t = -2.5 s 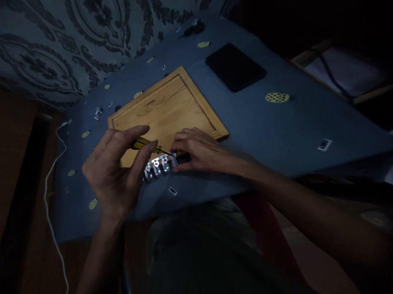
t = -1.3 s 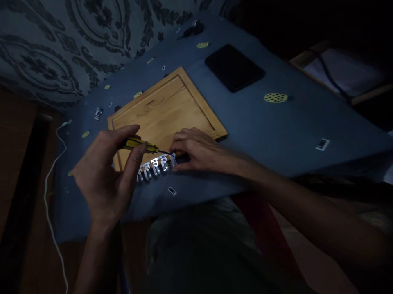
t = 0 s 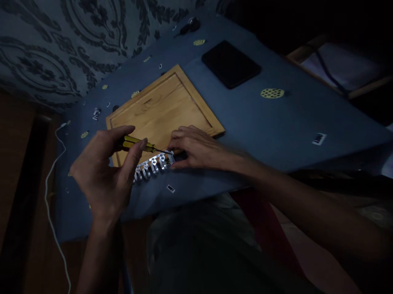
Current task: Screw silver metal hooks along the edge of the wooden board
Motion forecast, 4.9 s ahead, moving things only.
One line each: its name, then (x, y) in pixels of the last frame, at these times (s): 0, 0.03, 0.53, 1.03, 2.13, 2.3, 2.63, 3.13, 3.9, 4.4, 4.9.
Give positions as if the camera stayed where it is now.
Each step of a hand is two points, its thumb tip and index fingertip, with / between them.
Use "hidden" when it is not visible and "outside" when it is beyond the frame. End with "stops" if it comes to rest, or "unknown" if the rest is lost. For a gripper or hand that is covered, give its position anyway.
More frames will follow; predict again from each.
left hand: (143, 142)/(137, 129) (144, 142)/(138, 129) (152, 140)/(151, 127) (153, 143)/(152, 126) (134, 140)/(132, 119) unknown

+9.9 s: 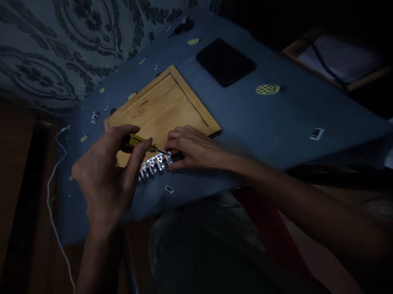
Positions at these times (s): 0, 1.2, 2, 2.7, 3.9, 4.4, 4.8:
left hand: (145, 138)/(143, 131) (150, 132)/(149, 126) (144, 135)/(143, 122) (146, 135)/(145, 124) (152, 145)/(153, 131) (150, 140)/(143, 126) (149, 145)/(150, 131)

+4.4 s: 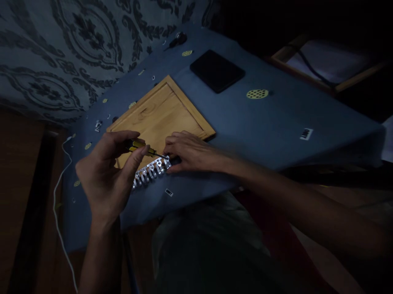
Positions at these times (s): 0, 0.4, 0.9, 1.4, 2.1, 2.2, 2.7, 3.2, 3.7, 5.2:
yellow and black screwdriver: (145, 149) (145, 151) (138, 153) (141, 152) (143, 154) (144, 154) (142, 152) (140, 151) (144, 151) (144, 151)
left hand: (147, 146)/(140, 134) (146, 151)/(146, 138) (133, 148)/(131, 137) (140, 148)/(139, 137) (145, 154)/(144, 140) (144, 155)/(143, 141) (140, 150)/(138, 139) (137, 146)/(135, 136) (147, 151)/(144, 135) (144, 146)/(132, 138)

